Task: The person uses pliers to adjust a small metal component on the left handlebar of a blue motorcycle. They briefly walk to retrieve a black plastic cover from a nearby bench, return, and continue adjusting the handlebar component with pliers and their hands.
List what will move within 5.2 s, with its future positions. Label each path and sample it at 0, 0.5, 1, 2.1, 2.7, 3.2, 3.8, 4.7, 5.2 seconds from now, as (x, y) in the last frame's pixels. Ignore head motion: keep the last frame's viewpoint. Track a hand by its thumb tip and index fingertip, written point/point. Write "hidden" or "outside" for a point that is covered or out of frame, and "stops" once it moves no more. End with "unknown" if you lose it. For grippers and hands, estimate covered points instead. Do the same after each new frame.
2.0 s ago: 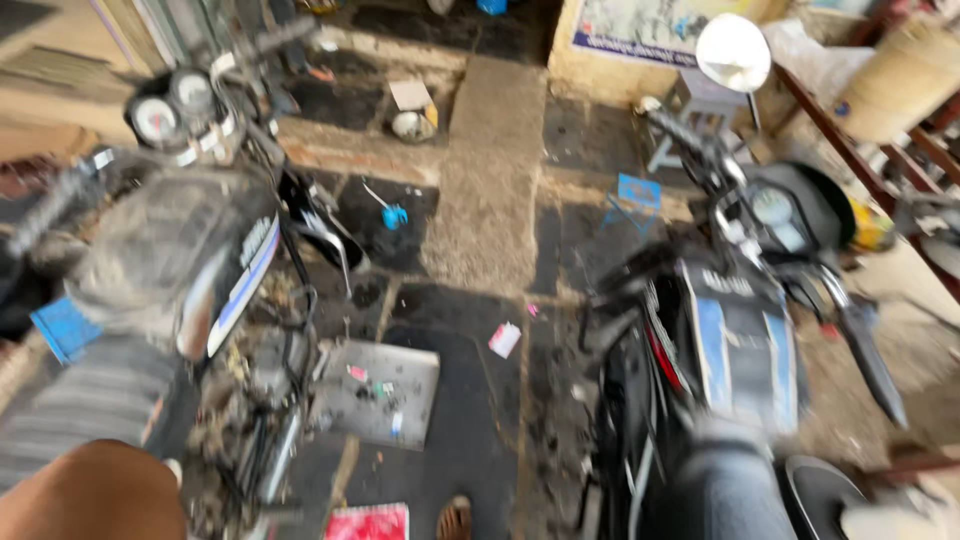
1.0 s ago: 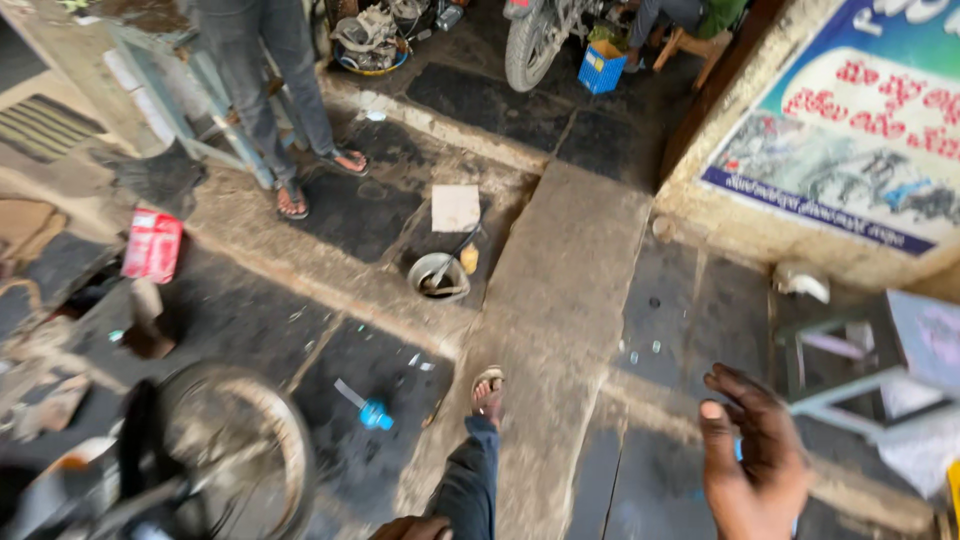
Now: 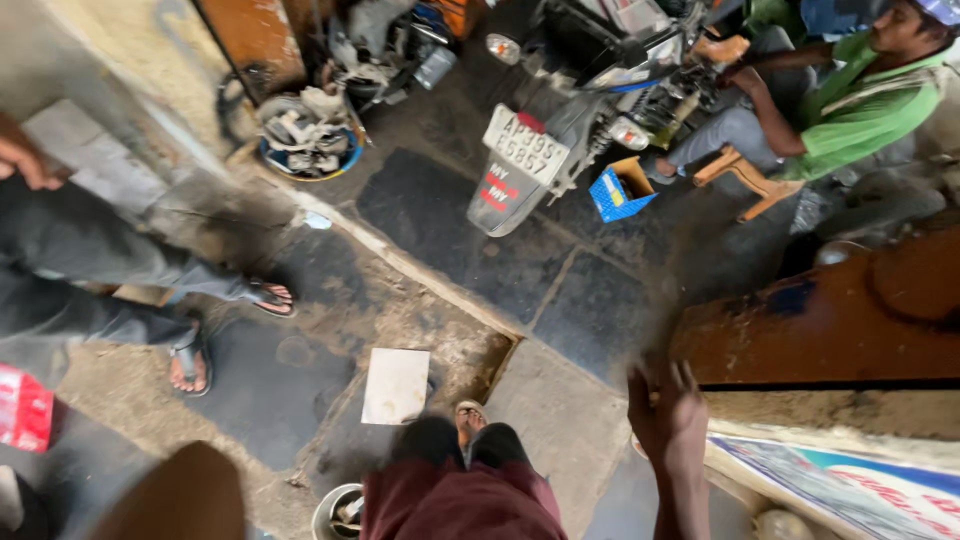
left hand: (443, 410)/(439, 396) (446, 74)/(443, 67) outside outside outside outside outside outside outside
right hand: (632, 376)/(642, 361) (570, 37)/(573, 20) (537, 150)/(542, 152) outside outside outside outside outside outside

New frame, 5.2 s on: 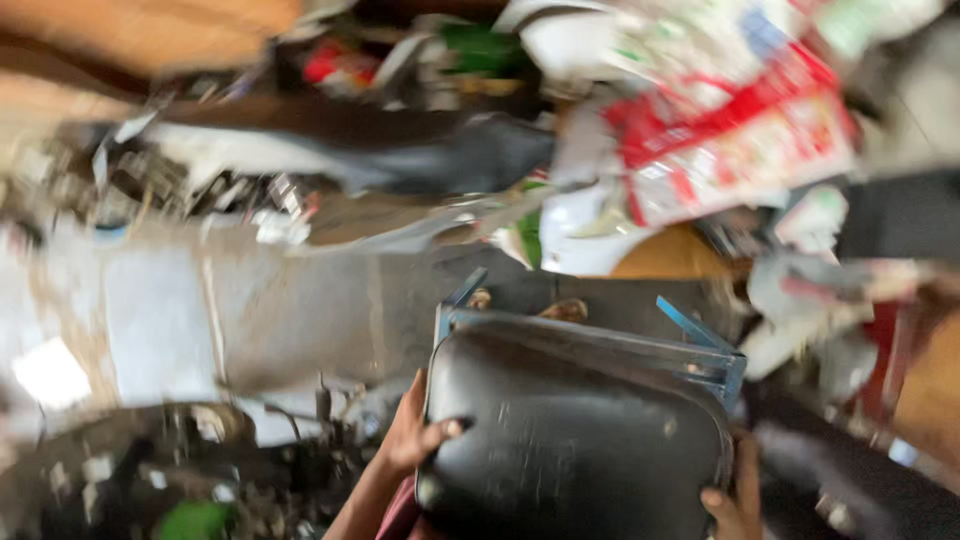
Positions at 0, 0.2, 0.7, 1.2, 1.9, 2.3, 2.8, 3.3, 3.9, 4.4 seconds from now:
black padded seat cushion: (573, 442) (510, 422) (317, 425) (123, 424) outside outside outside outside outside outside
blue metal stool frame: (593, 336) (536, 311) (338, 311) (114, 325) outside outside outside outside outside outside
left hand: (462, 421)/(446, 363) (422, 401)/(383, 363) (246, 434)/(241, 436) (64, 490)/(66, 484) outside outside outside outside outside outside
right hand: (699, 464)/(718, 414) (625, 396)/(659, 355) (388, 359)/(397, 324) (141, 315)/(165, 287) outside outside outside outside outside outside

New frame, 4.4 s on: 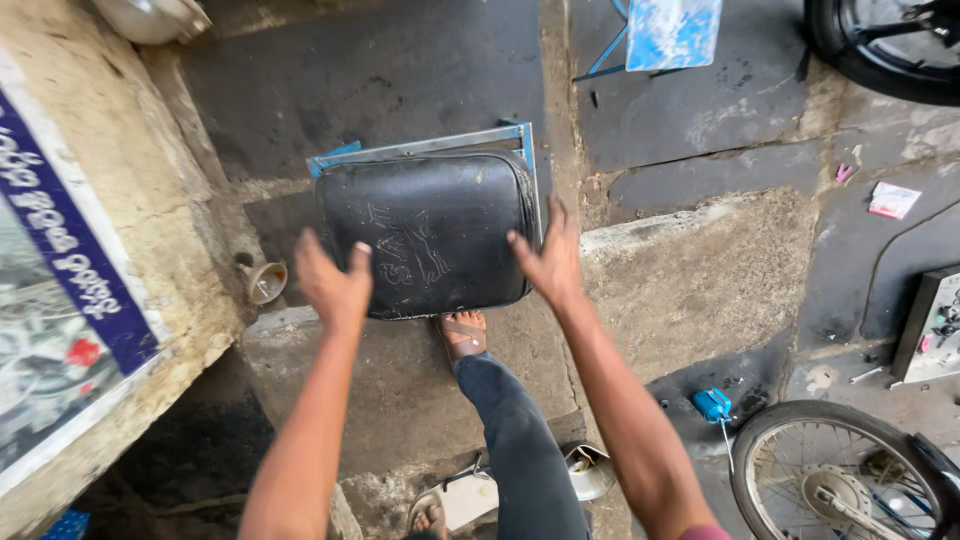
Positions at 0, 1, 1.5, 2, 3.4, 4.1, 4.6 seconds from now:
left hand: (379, 222)/(308, 196) outside outside unknown
right hand: (494, 204)/(546, 153) outside outside outside outside outside outside

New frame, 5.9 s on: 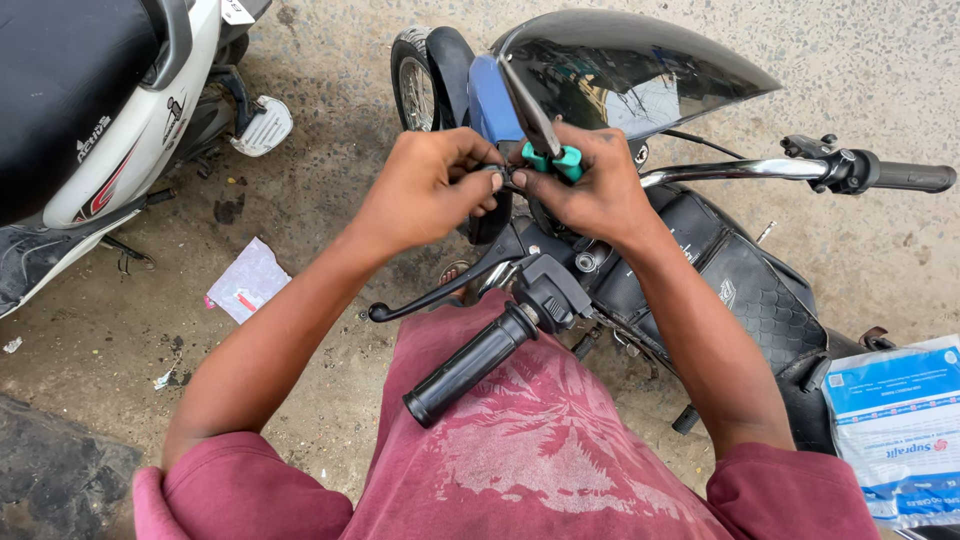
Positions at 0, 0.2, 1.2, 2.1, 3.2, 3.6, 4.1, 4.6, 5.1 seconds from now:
green-handled needle-nose pliers: (543, 143) (516, 185) (595, 133) (571, 168) (625, 147) (593, 160) (597, 173) (602, 167) (605, 168)
small black cable fitting with metal tip: (501, 174) (497, 169) (541, 151) (535, 183) (558, 158) (566, 172) (560, 181) (566, 182) (570, 183)
left hand: (493, 178)/(497, 168) (495, 169)/(506, 167) (527, 166)/(526, 126) (538, 194)/(495, 173) (560, 173)/(527, 129) (566, 184)/(524, 159) (569, 198)/(570, 170) (574, 197)/(575, 162) (574, 151)/(573, 137)
right hand: (514, 182)/(516, 152) (514, 192)/(522, 157) (594, 182)/(575, 145) (629, 213)/(619, 161) (647, 214)/(627, 161) (640, 215)/(628, 140) (649, 203)/(639, 150) (627, 198)/(639, 170) (618, 191)/(634, 170)

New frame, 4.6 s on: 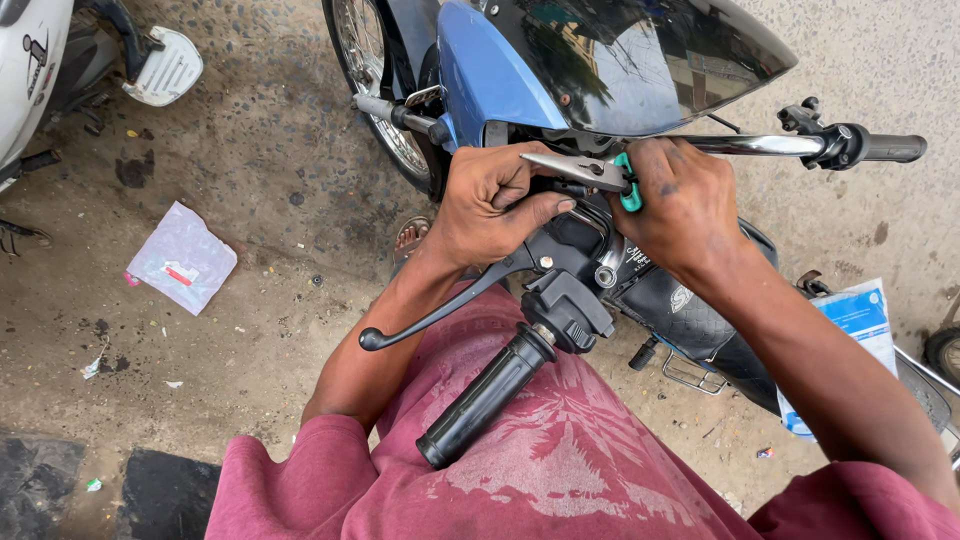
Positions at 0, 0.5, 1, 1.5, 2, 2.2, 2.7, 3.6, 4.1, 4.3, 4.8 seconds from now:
green-handled needle-nose pliers: (603, 175) (601, 170) (595, 141) (596, 151) (590, 151) (584, 157) (568, 163) (581, 158) (609, 178) (617, 185) (618, 181)
small black cable fitting with metal tip: (558, 186) (565, 192) (563, 165) (578, 174) (556, 167) (552, 176) (545, 178) (553, 172) (550, 168) (554, 167) (556, 175)
left hand: (566, 202)/(569, 164) (571, 156)/(568, 137) (554, 132)/(555, 121) (584, 151)/(572, 134) (558, 175)/(569, 160) (554, 187)/(565, 172) (563, 175)/(555, 168) (560, 180)/(554, 158) (562, 178)/(554, 158) (564, 179)/(557, 161) (564, 188)/(559, 166)
right hand: (613, 188)/(630, 162) (605, 181)/(624, 160) (588, 162)/(639, 141) (604, 166)/(620, 148) (593, 186)/(610, 152) (596, 194)/(603, 159) (595, 198)/(598, 174) (612, 210)/(598, 209) (647, 221)/(616, 182) (662, 220)/(625, 176) (669, 208)/(627, 156)

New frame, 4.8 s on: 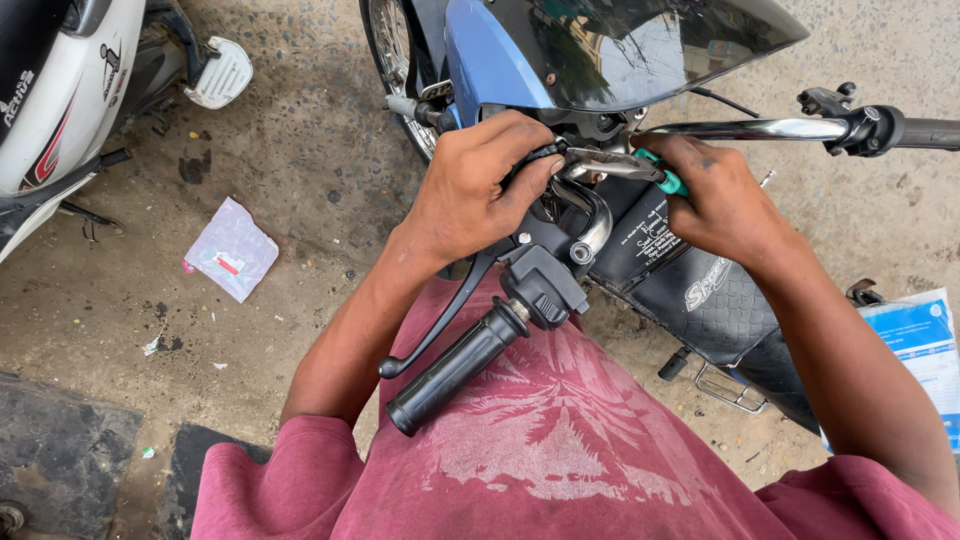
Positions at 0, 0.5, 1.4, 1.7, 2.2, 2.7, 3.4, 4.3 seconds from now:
green-handled needle-nose pliers: (630, 166) (625, 162) (615, 188) (614, 175) (620, 174) (617, 198) (624, 182) (623, 178)
small black cable fitting with metal tip: (546, 152) (547, 155) (554, 139) (553, 135) (560, 131) (576, 123) (578, 117) (583, 110)
left hand: (555, 166)/(548, 142) (556, 175)/(553, 148) (562, 152)/(567, 130) (564, 151)/(561, 127) (566, 154)/(565, 126) (568, 151)/(576, 118) (571, 134)/(582, 100) (580, 126)/(595, 92)
right hand: (687, 196)/(638, 139) (684, 185)/(647, 127) (643, 229)/(602, 217) (649, 222)/(605, 209) (660, 236)/(605, 205) (636, 284)/(597, 245) (653, 252)/(611, 227) (637, 250)/(599, 214)

